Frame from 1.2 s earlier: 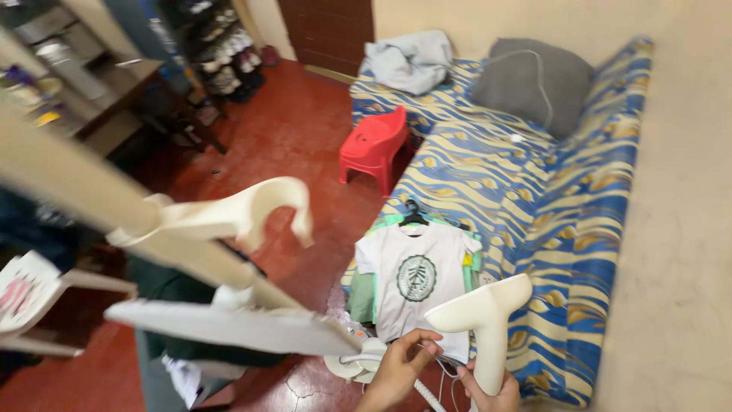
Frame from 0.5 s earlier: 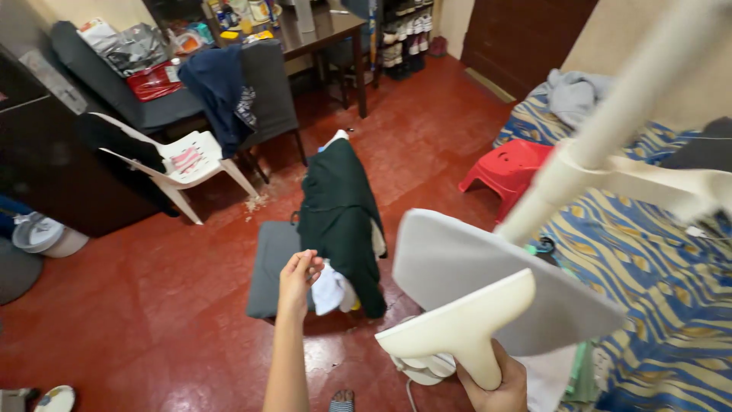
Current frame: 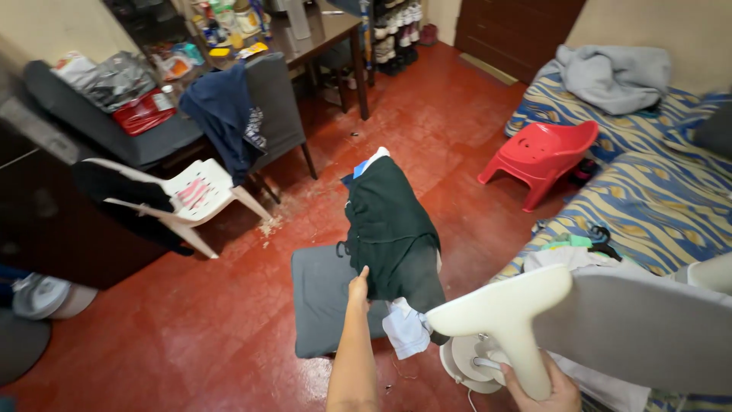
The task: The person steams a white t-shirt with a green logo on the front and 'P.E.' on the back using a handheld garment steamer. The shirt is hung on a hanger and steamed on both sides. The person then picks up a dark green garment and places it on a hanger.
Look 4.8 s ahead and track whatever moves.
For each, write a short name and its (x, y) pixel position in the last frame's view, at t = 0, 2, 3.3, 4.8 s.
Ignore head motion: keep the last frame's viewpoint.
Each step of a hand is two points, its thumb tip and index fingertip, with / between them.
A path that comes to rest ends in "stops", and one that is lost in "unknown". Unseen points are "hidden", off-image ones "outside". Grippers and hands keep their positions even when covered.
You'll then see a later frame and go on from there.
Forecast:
white handheld steamer head: (510, 316) (717, 96) outside outside
dark green pants with white stripe: (395, 238) hidden outside (469, 388)
black plastic hanger: (344, 247) hidden (507, 382) (701, 139)
right hand: (504, 368)/(518, 344) (622, 191)/(625, 191) (678, 386)/(675, 374) outside

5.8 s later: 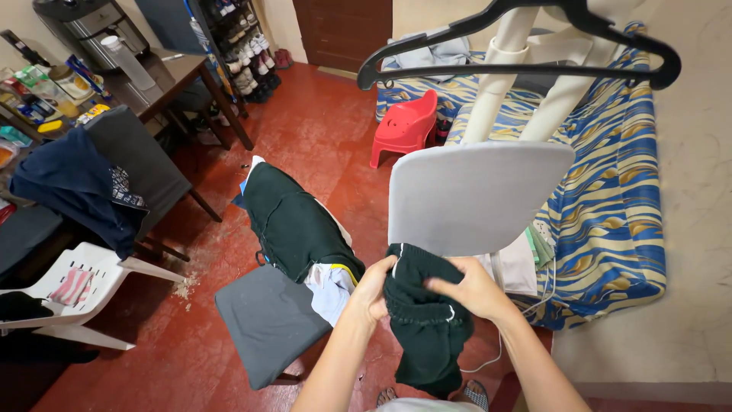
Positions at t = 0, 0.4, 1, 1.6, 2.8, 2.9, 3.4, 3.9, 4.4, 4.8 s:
dark green pants with white stripe: (427, 320) (439, 296) (405, 315) (412, 289) (440, 302) (438, 300) (416, 305) (378, 298) (392, 278) (368, 295)
left hand: (397, 257)/(411, 262) (401, 273)/(411, 275) (411, 277)/(416, 257) (407, 264)/(408, 255) (429, 306)/(429, 288) (422, 300)/(420, 284) (457, 326)/(456, 308) (330, 258)/(326, 255) (271, 276)/(284, 273) (376, 267)/(379, 248)
right hand: (433, 277)/(428, 264) (468, 252)/(455, 255) (440, 269)/(434, 256) (417, 287)/(410, 287) (394, 280)/(383, 276) (396, 280)/(384, 275) (383, 290)/(368, 283) (393, 284)/(373, 271) (541, 239)/(544, 216) (389, 279)/(391, 246)

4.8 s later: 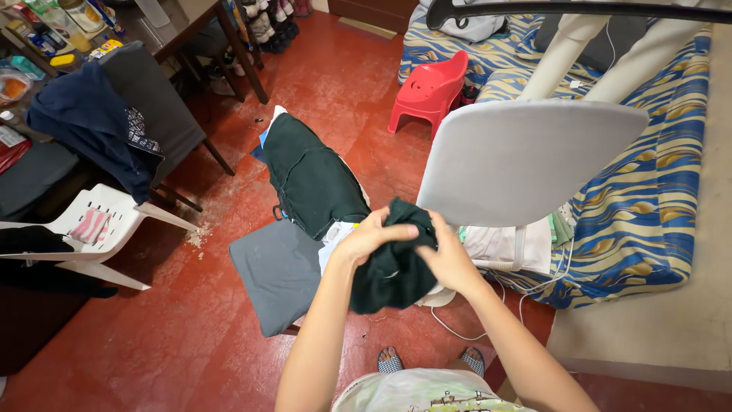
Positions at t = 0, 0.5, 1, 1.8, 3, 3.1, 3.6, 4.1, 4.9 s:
dark green pants with white stripe: (395, 261) (422, 268) (400, 267) (407, 246) (430, 248) (432, 250) (420, 269) (387, 234) (387, 242)
left hand: (407, 234)/(408, 215) (370, 249)/(377, 246) (404, 250)/(411, 231) (437, 254)/(432, 239) (415, 243)/(413, 227) (425, 254)/(430, 237) (386, 224)/(394, 209) (283, 208)/(287, 204) (245, 184)/(261, 185)
right hand: (417, 247)/(421, 214) (448, 221)/(437, 222) (417, 230)/(412, 225) (409, 261)/(409, 250) (406, 223)/(399, 218) (408, 223)/(402, 218) (382, 223)/(377, 213) (500, 227)/(481, 209) (537, 216)/(529, 226)

